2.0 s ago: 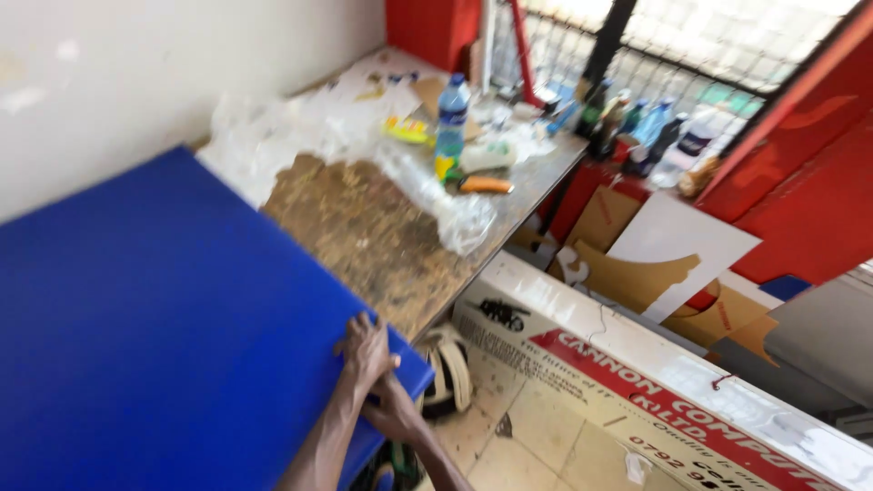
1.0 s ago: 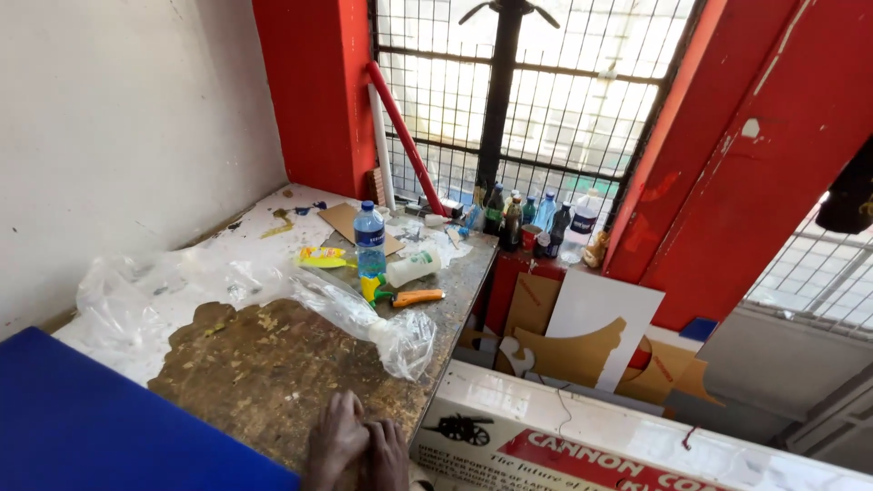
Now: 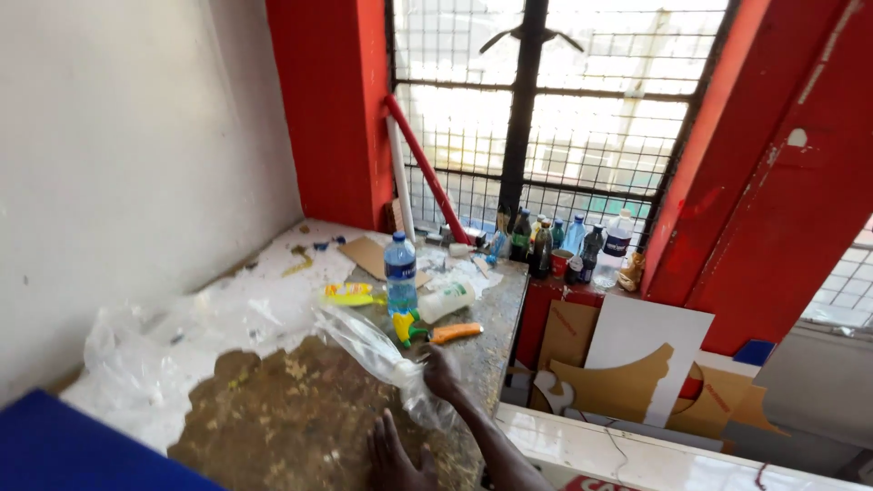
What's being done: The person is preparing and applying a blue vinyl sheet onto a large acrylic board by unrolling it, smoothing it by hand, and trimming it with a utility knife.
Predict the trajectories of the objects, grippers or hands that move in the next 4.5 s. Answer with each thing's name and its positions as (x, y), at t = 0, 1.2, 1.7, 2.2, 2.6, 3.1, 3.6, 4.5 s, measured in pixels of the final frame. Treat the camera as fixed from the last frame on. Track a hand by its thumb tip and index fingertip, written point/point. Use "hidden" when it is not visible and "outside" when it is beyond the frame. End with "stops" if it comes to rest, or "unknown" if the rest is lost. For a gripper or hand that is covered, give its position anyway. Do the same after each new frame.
orange utility knife: (454, 331) (437, 367) (477, 400) outside outside outside outside outside
left hand: (427, 446)/(384, 411) (439, 444)/(417, 417) (420, 443)/(397, 418) (368, 443)/(365, 427) outside outside outside unknown
right hand: (433, 363)/(416, 352) (438, 399)/(437, 362) (461, 423)/(462, 420) outside outside outside outside outside

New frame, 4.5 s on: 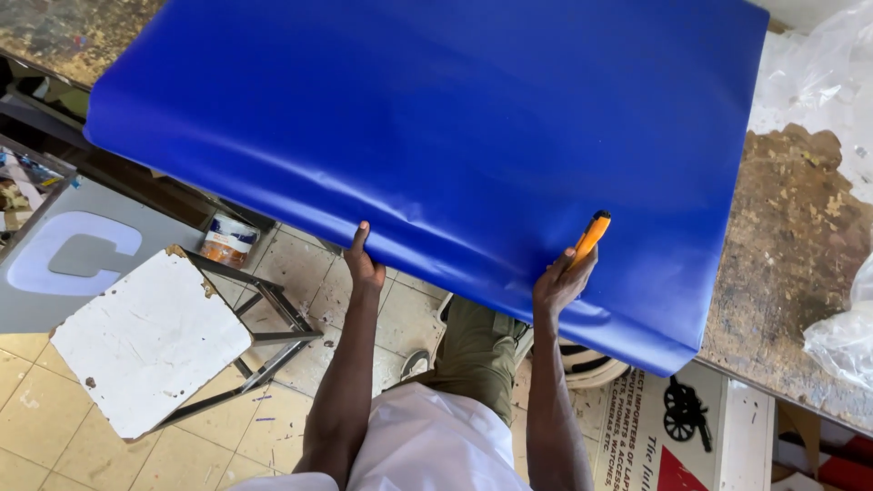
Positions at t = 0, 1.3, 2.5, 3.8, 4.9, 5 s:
orange utility knife: (589, 240) (357, 209) (342, 179) (252, 171) stops
blue vinyl sheet: (450, 143) (450, 143) (378, 60) (392, 96) (400, 69) (382, 73)
left hand: (366, 218)/(358, 215) (343, 216)/(346, 216) (260, 179)/(260, 197) (224, 192)/(235, 197) (220, 183)/(228, 198) (221, 183)/(229, 201)
right hand: (576, 249)/(593, 236) (365, 210)/(362, 185) (351, 186)/(341, 167) (274, 164)/(244, 143) (268, 166)/(247, 146) (269, 168)/(251, 149)

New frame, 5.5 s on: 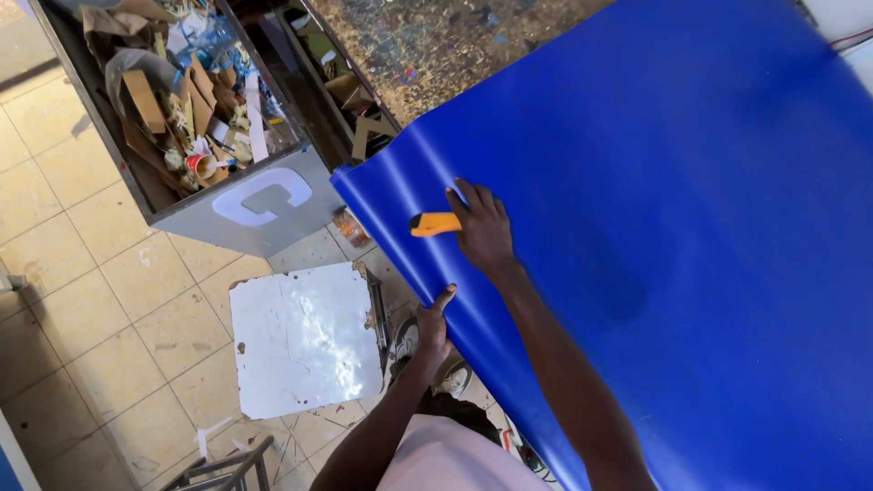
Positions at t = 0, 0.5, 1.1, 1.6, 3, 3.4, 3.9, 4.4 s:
orange utility knife: (436, 224) (430, 198) (439, 186) (520, 215) (606, 357) (594, 374) (644, 402) (644, 402)
blue vinyl sheet: (655, 239) (644, 214) (648, 204) (664, 224) (645, 305) (649, 335) (640, 340) (633, 347)
right hand: (464, 222)/(447, 193) (456, 205)/(443, 189) (457, 198)/(445, 172) (535, 227)/(529, 207) (577, 344)/(585, 327) (575, 373)/(606, 345) (513, 458)/(503, 443) (538, 440)/(533, 431)

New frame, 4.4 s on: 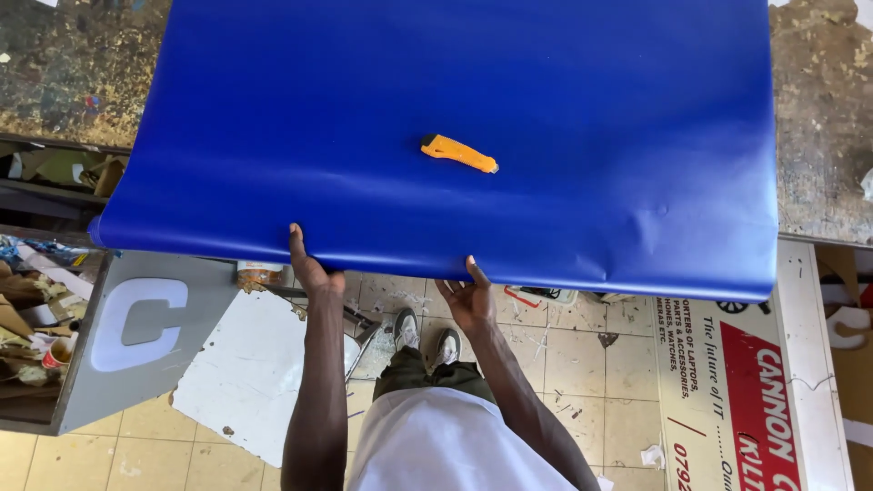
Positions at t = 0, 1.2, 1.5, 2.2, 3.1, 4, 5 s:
blue vinyl sheet: (457, 130) (444, 91) (451, 81) (453, 73) (459, 55) (457, 68) (459, 118)
left hand: (295, 223)/(304, 229) (368, 216)/(367, 217) (346, 218)/(345, 221) (412, 201)/(414, 213) (426, 194)/(434, 201) (442, 226)/(443, 212) (394, 252)/(380, 243)
right hand: (471, 258)/(467, 258) (480, 212)/(480, 208) (480, 209)/(479, 205) (488, 179)/(486, 176) (490, 193)/(491, 186) (474, 213)/(479, 198) (459, 274)/(444, 273)

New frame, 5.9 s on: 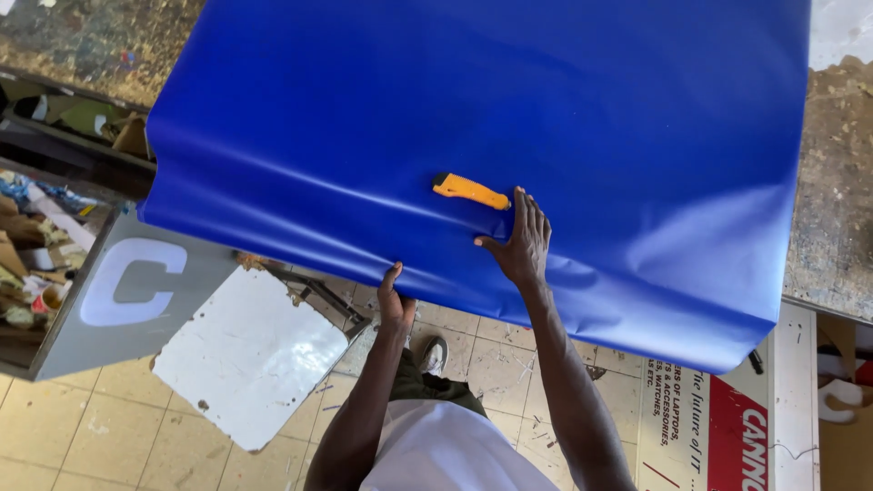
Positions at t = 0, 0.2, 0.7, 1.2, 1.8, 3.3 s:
blue vinyl sheet: (484, 150) (480, 144) (480, 104) (486, 101) (491, 104) (508, 148)
right hand: (469, 241)/(517, 186) (468, 241)/(513, 184) (525, 191)/(528, 174) (535, 183)/(547, 157) (533, 183)/(546, 153) (520, 186)/(535, 166)

